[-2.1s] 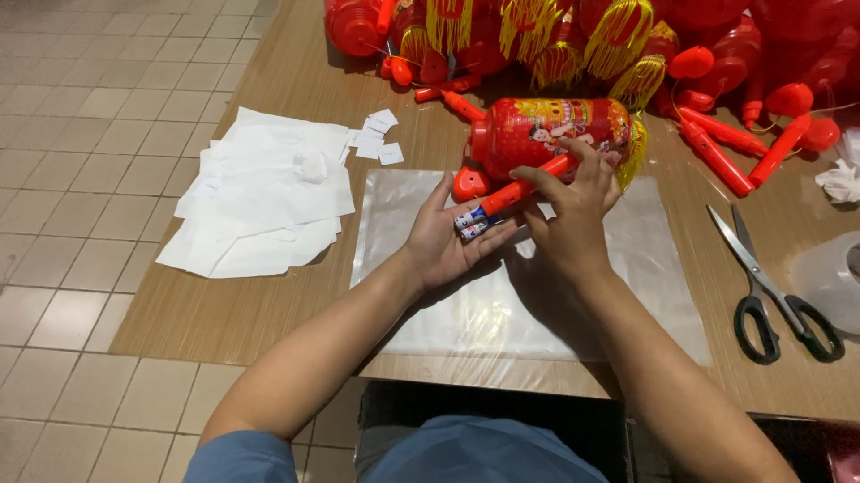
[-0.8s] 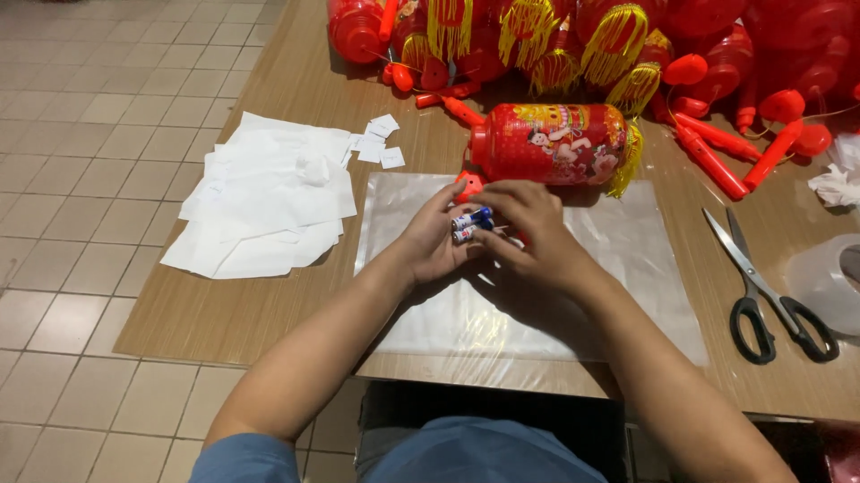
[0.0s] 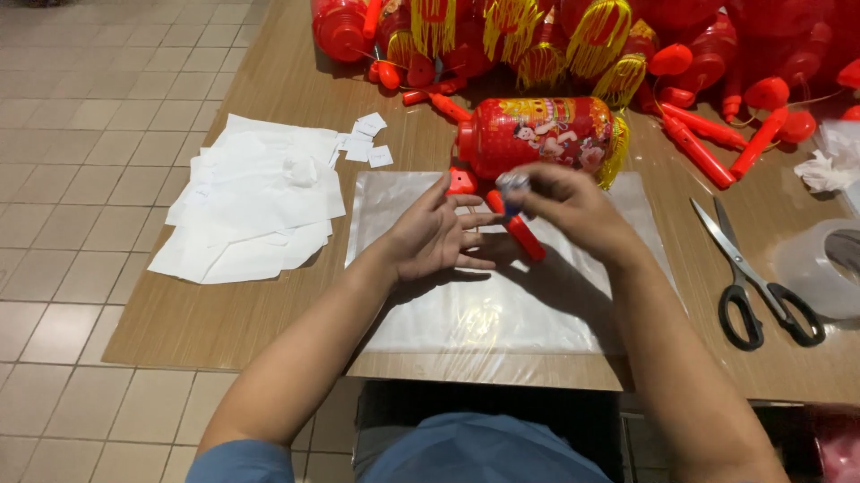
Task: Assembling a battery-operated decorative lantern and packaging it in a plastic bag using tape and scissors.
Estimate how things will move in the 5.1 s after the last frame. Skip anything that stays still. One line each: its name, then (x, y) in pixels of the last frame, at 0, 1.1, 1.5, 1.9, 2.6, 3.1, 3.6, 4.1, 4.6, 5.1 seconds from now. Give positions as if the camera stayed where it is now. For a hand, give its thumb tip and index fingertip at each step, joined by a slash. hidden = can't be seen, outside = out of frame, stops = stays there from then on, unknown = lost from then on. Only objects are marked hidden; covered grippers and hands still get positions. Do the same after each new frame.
red decorated lantern with yellow tassel: (539, 136) (539, 136) (539, 136) (539, 136) (539, 136) (539, 136) (522, 156) (524, 146) stops
red tubular lantern handle: (520, 232) (520, 232) (520, 232) (520, 232) (520, 232) (495, 226) (491, 204) (500, 174) (498, 181) (498, 181)
pair of blue and white batteries: (512, 192) (686, 161) (691, 162) (687, 160) (676, 171) stops
small red handle cap: hidden hidden hidden hidden (461, 241) (433, 184) (374, 136) (449, 177) stops
left hand: (449, 170)/(486, 201) (435, 165)/(475, 189) (436, 165)/(477, 190) (431, 163)/(474, 189) (479, 248)/(463, 209) (453, 202)/(437, 191) (360, 124)/(389, 118) (455, 195)/(458, 166) (459, 195)/(462, 167) (458, 196)/(460, 172)
right hand: (507, 201)/(499, 181) (677, 162)/(699, 153) (669, 165)/(702, 162) (663, 171)/(695, 163) (666, 130)/(696, 144) (503, 246)/(509, 229) (500, 228)/(492, 200) (524, 194)/(516, 162) (512, 197)/(509, 169) (512, 195)/(510, 168)

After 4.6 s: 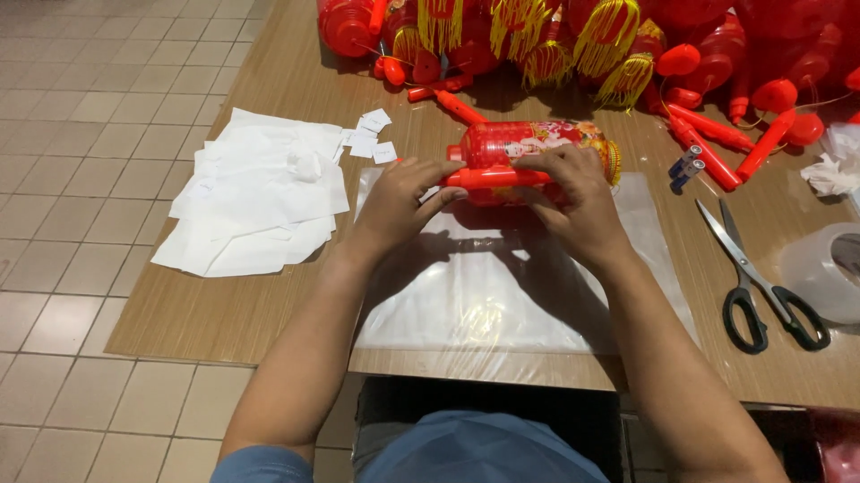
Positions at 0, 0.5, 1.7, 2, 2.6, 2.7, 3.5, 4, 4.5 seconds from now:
red tubular lantern handle: (505, 177) (506, 177) (498, 185) (497, 187) (501, 202) (500, 203) (496, 212) stops
small red handle cap: (456, 178) (456, 180) (451, 184) (450, 185) (454, 196) stops
left hand: (465, 192)/(469, 163) (464, 192)/(467, 169) (456, 177)/(451, 196) (460, 181)/(453, 199) (467, 204)/(460, 190) (468, 209)/(464, 190) (475, 221)/(471, 196) (482, 221)/(480, 178) (479, 216)/(473, 173)
right hand: (518, 194)/(516, 165) (518, 192)/(517, 165) (507, 203)/(506, 177) (506, 204)/(502, 179) (516, 209)/(498, 195) (519, 207)/(499, 203) (519, 213)/(498, 219) (516, 212)/(494, 216) (510, 218)/(492, 221)

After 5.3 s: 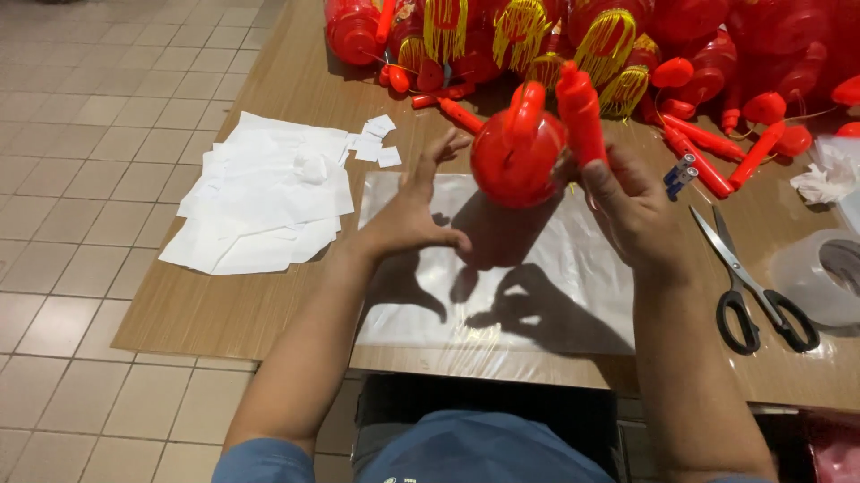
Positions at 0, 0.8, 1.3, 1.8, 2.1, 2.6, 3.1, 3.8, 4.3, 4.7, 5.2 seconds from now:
red decorated lantern with yellow tassel: (519, 158) (459, 168) (490, 196) (649, 188) (785, 204) (780, 207) (760, 212) (656, 269) (632, 338) (607, 415) (583, 349)
red tubular lantern handle: (582, 123) (595, 129) (561, 208) (727, 220) (858, 274) (857, 282) (837, 279) (746, 290) (725, 326) (666, 367) (636, 317)
small red handle cap: (571, 78) (592, 68) (575, 158) (771, 163) hidden hidden hidden (771, 227) (714, 261) (623, 314) hidden
clear plastic bag: (515, 264) (515, 264) (515, 264) (515, 264) (524, 282) (537, 281) (514, 254) (500, 234) (508, 230) (515, 230) (526, 227)
left hand: (475, 253)/(456, 130) (451, 186)/(411, 111) (481, 207)/(464, 141) (484, 193)/(454, 163) (514, 315)/(485, 257) (472, 259)/(502, 238) (498, 268)/(492, 209) (517, 310)/(535, 271) (498, 242)/(523, 235) (490, 225)/(513, 246) (498, 229)/(524, 223)
right hand: (589, 169)/(565, 170) (585, 163)/(582, 142) (507, 242)/(526, 181) (662, 260)/(648, 197) (817, 293)/(799, 207) (815, 303)/(802, 229) (775, 307)/(762, 238) (684, 336)/(663, 288) (690, 410)/(669, 312) (677, 449)/(622, 393) (646, 341)/(599, 346)

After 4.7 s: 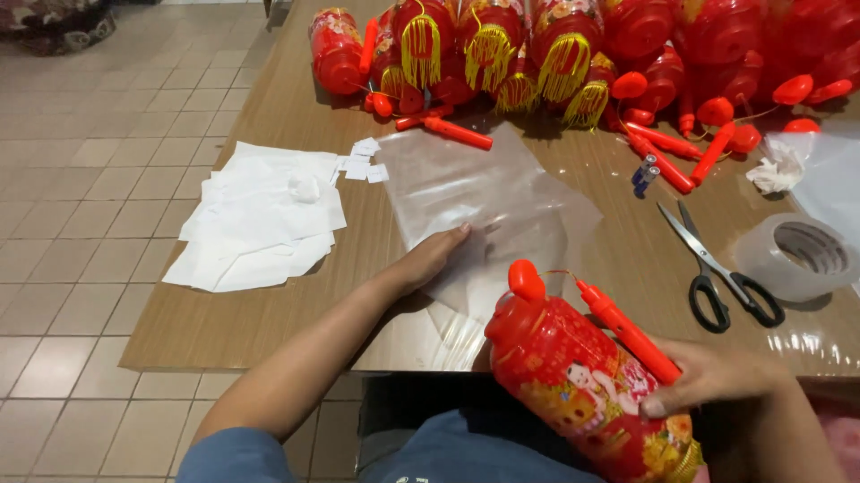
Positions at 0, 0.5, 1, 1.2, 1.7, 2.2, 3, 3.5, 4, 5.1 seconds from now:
red decorated lantern with yellow tassel: (585, 389) (563, 334) (537, 310) (533, 285) (514, 217) (496, 189) (500, 188) stops
red tubular lantern handle: (634, 339) (607, 300) (587, 291) (595, 291) (566, 211) (556, 183) (547, 153) (547, 189) (541, 192) (553, 155)
clear plastic bag: (484, 221) (492, 216) (496, 206) (504, 216) (511, 223) (517, 203) (530, 217) (528, 217) (532, 226) (528, 218)
left hand: (466, 224)/(491, 243) (472, 226)/(497, 221) (528, 270)/(546, 235) (553, 289)/(573, 259) (561, 372)/(589, 280) (589, 308)/(602, 286) (571, 312)/(590, 294) (544, 319)/(574, 292) (543, 322)/(555, 315) (544, 314)/(562, 305)
right hand: (647, 411)/(599, 370) (616, 320)/(577, 331) (571, 283)/(541, 309) (569, 280)/(544, 296) (564, 223)/(550, 218) (570, 210)/(563, 207) (529, 169)/(547, 158) (520, 174)/(540, 152) (533, 221)/(548, 191) (565, 300)/(566, 266)

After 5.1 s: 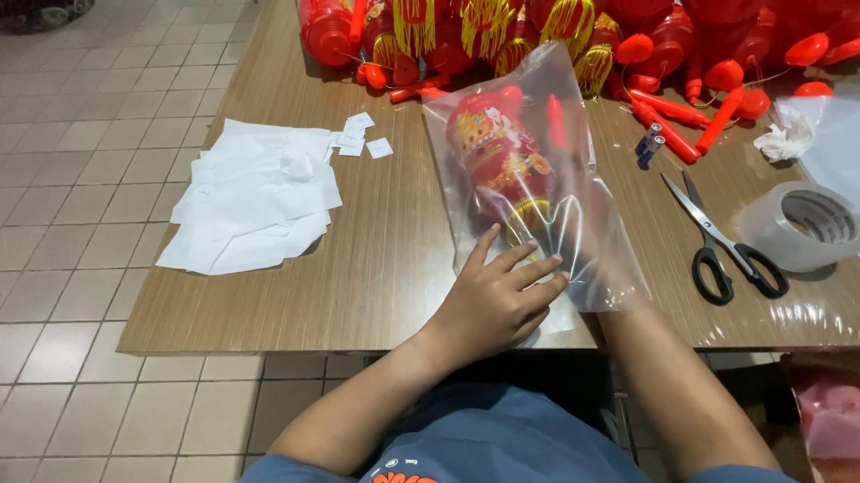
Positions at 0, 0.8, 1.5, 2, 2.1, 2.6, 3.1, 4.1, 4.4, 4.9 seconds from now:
red decorated lantern with yellow tassel: (503, 158) (520, 153) (527, 166) stops
red tubular lantern handle: (556, 129) (569, 156) (577, 193) stops
clear plastic bag: (531, 195) (551, 197) (550, 215) (533, 215) (530, 215) (520, 216) (510, 220) (522, 218) (528, 218) (521, 218)
left hand: (546, 294)/(564, 284) (577, 295)/(604, 268) (448, 236)/(499, 207) (438, 272)/(468, 242) (425, 256)/(453, 236) (415, 264)/(451, 239) (408, 220)/(435, 198) (428, 201)/(433, 183) (423, 197)/(429, 195) (421, 239)/(439, 230)
right hand: (567, 279)/(568, 244) (563, 292)/(554, 253) (662, 251)/(650, 213) (576, 289)/(576, 227) (579, 282)/(567, 237) (606, 282)/(580, 254) (605, 275)/(585, 260) (620, 253)/(607, 241) (628, 249)/(615, 237) (608, 262)/(602, 243)

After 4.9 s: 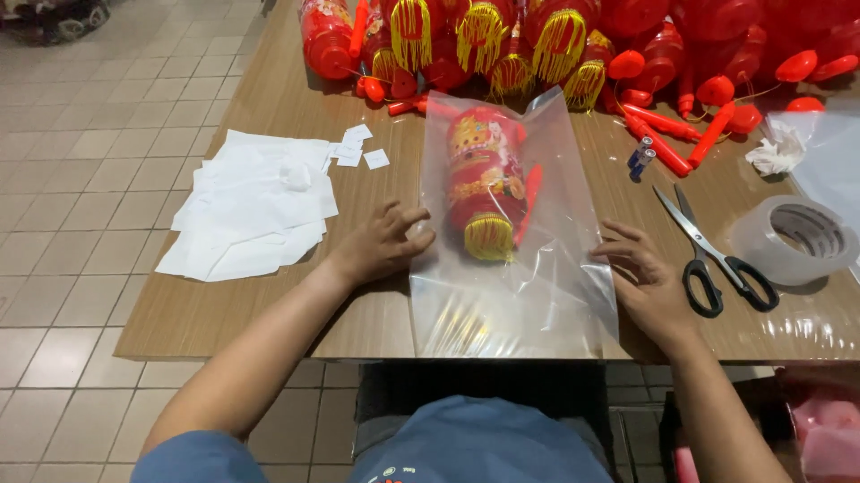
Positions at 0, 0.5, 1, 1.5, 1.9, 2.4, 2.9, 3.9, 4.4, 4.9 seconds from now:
red decorated lantern with yellow tassel: (485, 176) (485, 176) (485, 176) (467, 164) (453, 174) (456, 168) (476, 165) stops
red tubular lantern handle: (529, 201) (529, 201) (529, 201) (513, 195) (504, 210) (508, 196) (526, 197) stops
clear plastic bag: (511, 225) (508, 225) (495, 189) (492, 179) (479, 187) (474, 181) (483, 183) (496, 183) stops
roll of clear tape: (794, 239) (794, 239) (794, 239) (794, 239) (794, 239) (794, 239) (794, 239) (794, 239) (791, 229) (653, 262)
left hand: (416, 246)/(434, 237) (412, 251)/(419, 252) (410, 217)/(418, 224) (372, 161)/(397, 181) (364, 162)/(381, 183) (373, 164)/(385, 181) (338, 171)/(333, 155) (460, 215)/(480, 193) (429, 264)/(461, 224) (510, 240)/(517, 232)
right hand: (598, 269)/(592, 251) (602, 265)/(591, 253) (596, 241)/(583, 242) (594, 205)/(583, 228) (578, 200)/(558, 224) (571, 210)/(566, 225) (579, 211)/(580, 222) (686, 194)/(710, 165) (785, 237)/(807, 235) (741, 247)/(693, 233)

